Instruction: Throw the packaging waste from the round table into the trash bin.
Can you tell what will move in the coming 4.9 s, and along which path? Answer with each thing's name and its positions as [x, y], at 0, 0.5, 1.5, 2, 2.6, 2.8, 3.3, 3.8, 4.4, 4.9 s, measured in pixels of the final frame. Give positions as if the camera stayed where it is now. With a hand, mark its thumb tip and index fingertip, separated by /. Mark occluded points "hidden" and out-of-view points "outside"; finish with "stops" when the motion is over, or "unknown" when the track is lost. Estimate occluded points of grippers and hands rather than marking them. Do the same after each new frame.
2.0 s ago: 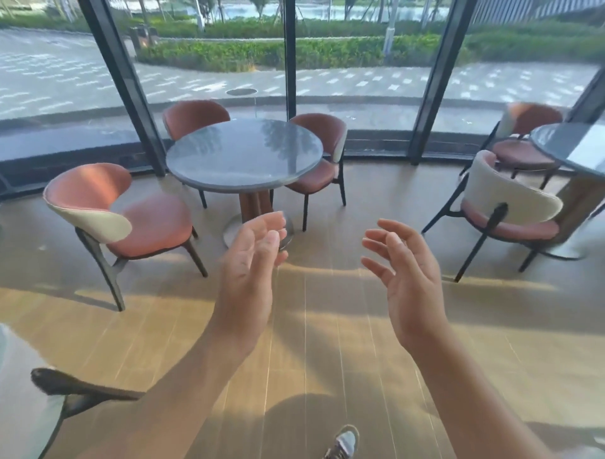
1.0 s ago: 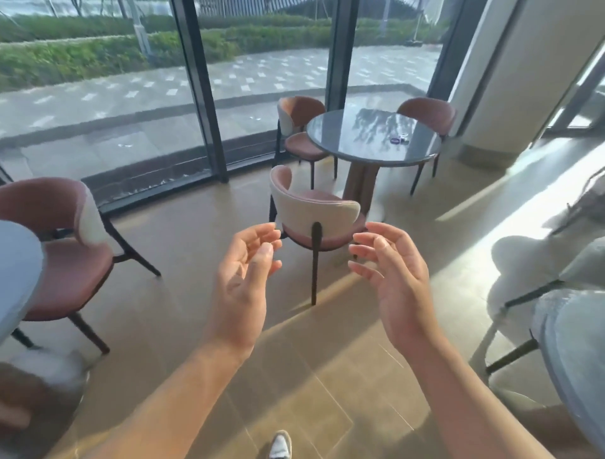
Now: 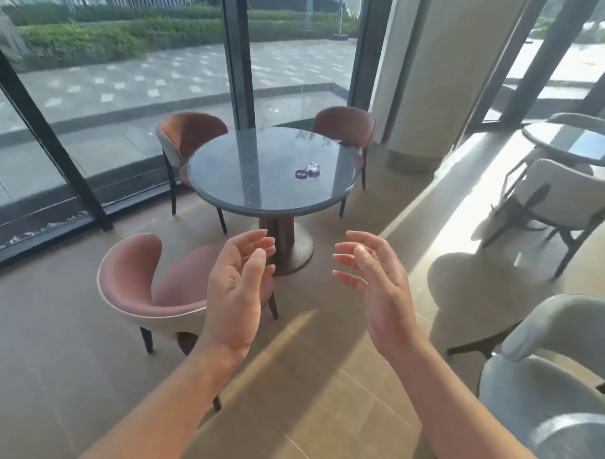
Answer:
purple plastic cap: [302, 174] [302, 174] [302, 174] [302, 174] [302, 174] [301, 173] [297, 170] [300, 130] [297, 139] [291, 135]
left hand: [259, 251]/[266, 234] [309, 166]/[311, 157] [308, 124]/[303, 119] [315, 133]/[306, 128] [312, 156]/[303, 148] [307, 171]/[296, 166] [302, 167]/[295, 163] [303, 126]/[302, 123] [301, 134]/[298, 132] [295, 130]/[293, 127]
right hand: [357, 251]/[346, 238] [368, 170]/[362, 166] [334, 121]/[333, 117] [332, 127]/[330, 125] [335, 127]/[333, 125] [335, 130]/[332, 130] [333, 136]/[330, 136] [330, 126]/[327, 124] [309, 174]/[305, 170] [308, 160]/[306, 162]

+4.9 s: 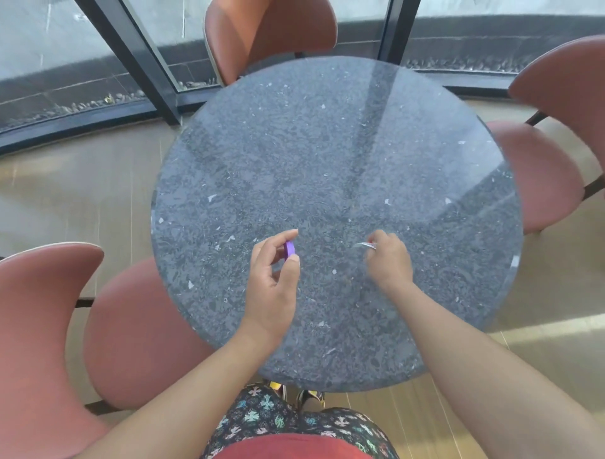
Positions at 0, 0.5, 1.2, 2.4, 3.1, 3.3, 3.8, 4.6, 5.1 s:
purple plastic cap: [289, 250] [284, 244] outside hidden hidden hidden hidden hidden hidden
red and white wrapper: [369, 246] [374, 254] [13, 382] hidden hidden hidden hidden hidden hidden
left hand: [296, 255]/[303, 233] [289, 252]/[296, 226] outside unknown
right hand: [376, 246]/[372, 242] [377, 231]/[380, 232] outside unknown

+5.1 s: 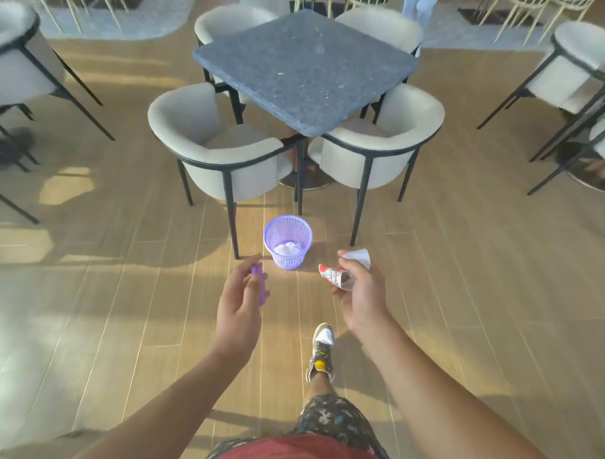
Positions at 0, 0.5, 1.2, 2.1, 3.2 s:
purple plastic cap: [259, 283] [281, 192] [274, 231] [279, 234] [279, 234]
red and white wrapper: [342, 272] [331, 181] [304, 222] [309, 222] hidden
left hand: [254, 276]/[263, 258] [278, 180]/[281, 173] [272, 221]/[274, 218] [275, 217]/[276, 217] [256, 220]/[258, 218]
right hand: [339, 261]/[337, 257] [327, 177]/[327, 173] [301, 217]/[301, 216] [307, 218]/[307, 216] [295, 218]/[295, 222]

